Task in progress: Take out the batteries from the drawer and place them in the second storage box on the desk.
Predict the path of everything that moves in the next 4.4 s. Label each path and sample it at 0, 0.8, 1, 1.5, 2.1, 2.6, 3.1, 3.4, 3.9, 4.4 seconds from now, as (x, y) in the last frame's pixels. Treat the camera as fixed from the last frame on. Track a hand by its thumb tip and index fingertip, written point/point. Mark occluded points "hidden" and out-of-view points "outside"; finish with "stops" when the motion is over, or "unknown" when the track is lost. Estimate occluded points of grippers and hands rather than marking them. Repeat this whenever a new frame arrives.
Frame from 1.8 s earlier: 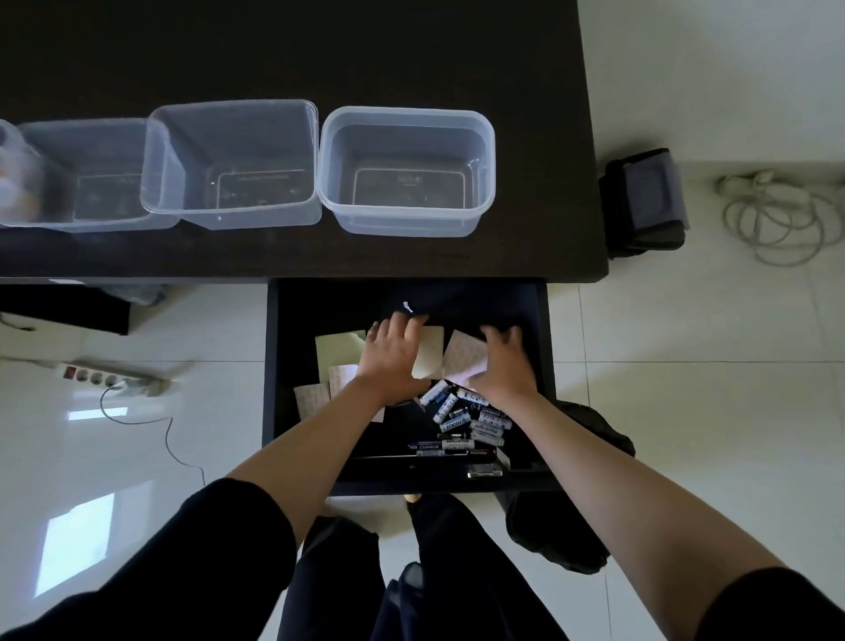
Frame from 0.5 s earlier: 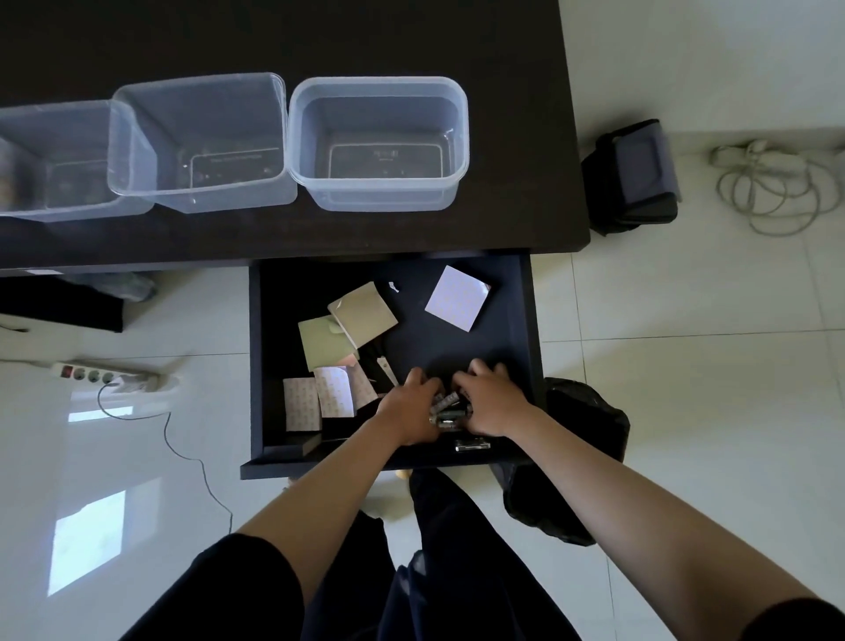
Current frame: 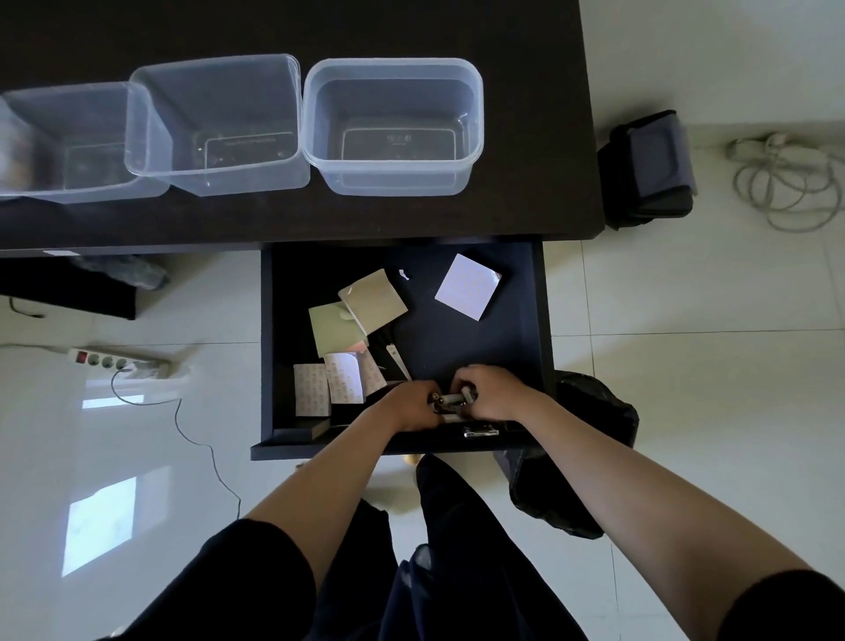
handful of batteries: (452, 402) (433, 404) (439, 378) (269, 246) (26, 114) (74, 148) (84, 162) stops
left hand: (440, 417)/(439, 403) (405, 398)/(410, 396) (392, 376)/(393, 372) (225, 241)/(236, 239) outside/(7, 119) (26, 135)/(53, 98) (23, 159)/(38, 135) (53, 246)/(62, 224) (340, 386)/(346, 368) (390, 420)/(396, 413)
right hand: (464, 411)/(452, 395) (447, 423)/(452, 416) (439, 390)/(453, 389) (267, 261)/(271, 261) (26, 128)/(29, 128) (76, 126)/(73, 115) (79, 159)/(63, 143) (127, 230)/(111, 223) (413, 373)/(409, 352) (455, 406)/(435, 381)

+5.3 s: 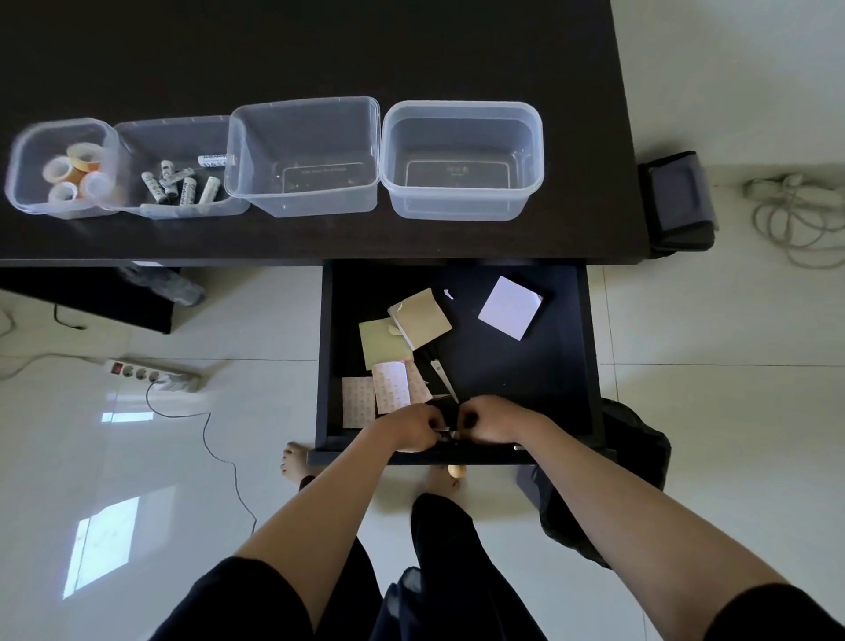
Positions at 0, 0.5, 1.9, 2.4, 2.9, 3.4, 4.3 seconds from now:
handful of batteries: (449, 430) (446, 426) (208, 193) (170, 175) (188, 180) stops
left hand: (433, 436)/(439, 432) (432, 432)/(436, 428) (148, 201)/(151, 174) (112, 172)/(131, 176) (136, 187)/(148, 158) (410, 346)/(421, 329) (460, 427)/(466, 420)
right hand: (459, 435)/(458, 438) (460, 439)/(446, 435) (183, 186)/(188, 187) (173, 171)/(170, 158) (178, 156)/(165, 136) (446, 329)/(449, 322) (527, 430)/(518, 435)

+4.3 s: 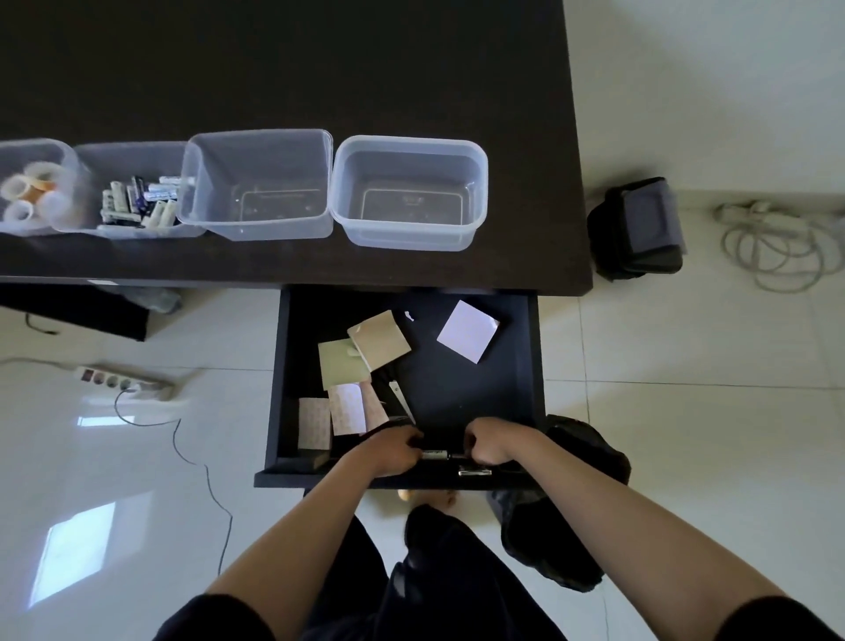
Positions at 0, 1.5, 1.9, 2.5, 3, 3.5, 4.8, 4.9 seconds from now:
white battery: (434, 455) (433, 454) (439, 457) (376, 382) (100, 177) (141, 190) hidden hidden
dark battery: hidden hidden (416, 455) (323, 381) (61, 185) (93, 217) hidden hidden
left hand: (414, 449)/(422, 441) (411, 452)/(418, 451) (401, 450)/(409, 450) (318, 384)/(323, 378) (52, 183)/(62, 175) (80, 222)/(97, 201) (243, 465)/(249, 443) (266, 455)/(270, 435)
right hand: (481, 452)/(473, 457) (443, 455)/(438, 457) (459, 452)/(446, 453) (386, 391)/(381, 378) (100, 181)/(94, 167) (133, 205)/(143, 180) (283, 475)/(296, 457) (302, 462)/(313, 447)

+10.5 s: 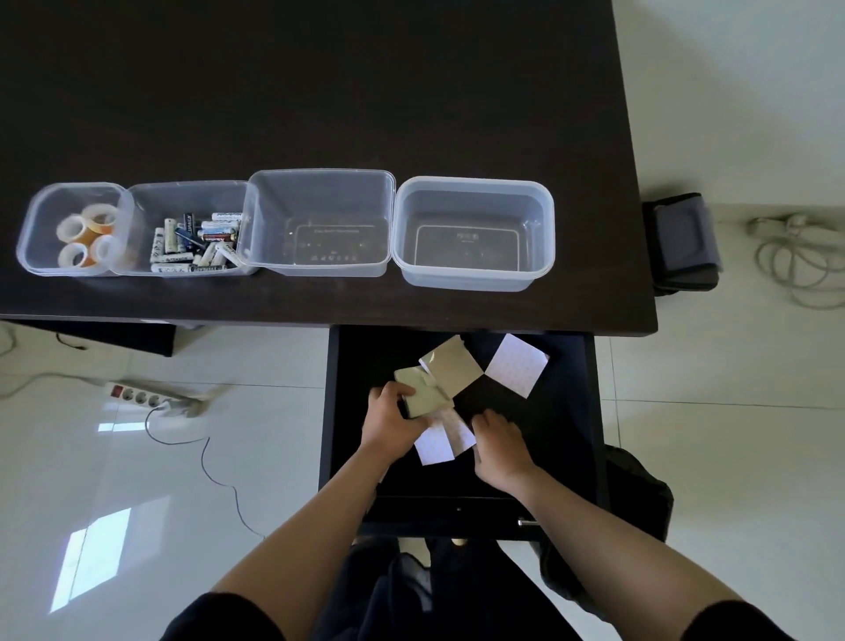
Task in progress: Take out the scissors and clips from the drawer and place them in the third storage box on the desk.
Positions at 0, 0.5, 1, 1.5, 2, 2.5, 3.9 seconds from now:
black-handled scissors: hidden (485, 425) (459, 396) (466, 391) (415, 407) (404, 396) (310, 193)
black-handled scissors: hidden hidden (472, 440) (469, 427) (467, 415) (465, 404) (294, 234)
green sticky note pad: (421, 391) (392, 356) stops
pink patterned sticky note pad: (457, 431) (459, 426) (439, 423) stops
left hand: (430, 419)/(412, 392) (375, 387)/(376, 354) (403, 411)/(395, 386) (469, 419)/(462, 361) (400, 426)/(401, 419) (394, 411)/(396, 412) (295, 200)/(305, 193)
right hand: (483, 444)/(475, 427) (492, 436)/(487, 436) (512, 416)/(508, 407) (499, 406)/(494, 394) (461, 424)/(462, 400) (473, 410)/(472, 408) (334, 215)/(351, 189)

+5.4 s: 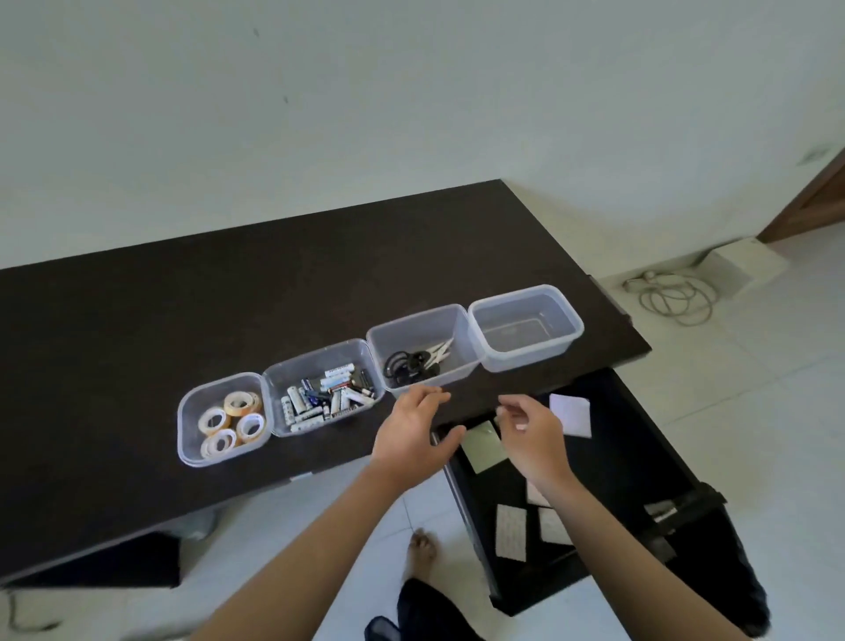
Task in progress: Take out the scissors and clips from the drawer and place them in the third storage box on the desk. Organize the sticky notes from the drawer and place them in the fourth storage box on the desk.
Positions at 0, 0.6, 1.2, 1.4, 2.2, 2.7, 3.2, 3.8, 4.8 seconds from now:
lilac sticky note pad: (570, 415) (570, 415) (564, 427) (565, 432) (583, 452) (605, 452) (607, 442) (602, 450) (535, 459)
green sticky note pad: (483, 447) (483, 447) (500, 458) (504, 463) (576, 478) (580, 453) (601, 456) (599, 458) (538, 463)
left hand: (463, 425)/(449, 389) (519, 463)/(489, 433) (501, 472)/(478, 441) (506, 474)/(480, 453) (556, 467)/(552, 463) (556, 451)/(567, 446) (560, 438)/(565, 429) (572, 443)/(556, 421) (537, 481)/(523, 448)
right hand: (500, 408)/(498, 396) (564, 456)/(558, 435) (565, 434)/(564, 395) (568, 439)/(568, 416) (596, 467)/(608, 457) (620, 489)/(627, 479) (632, 469)/(605, 432) (603, 453)/(597, 430) (527, 422)/(525, 404)

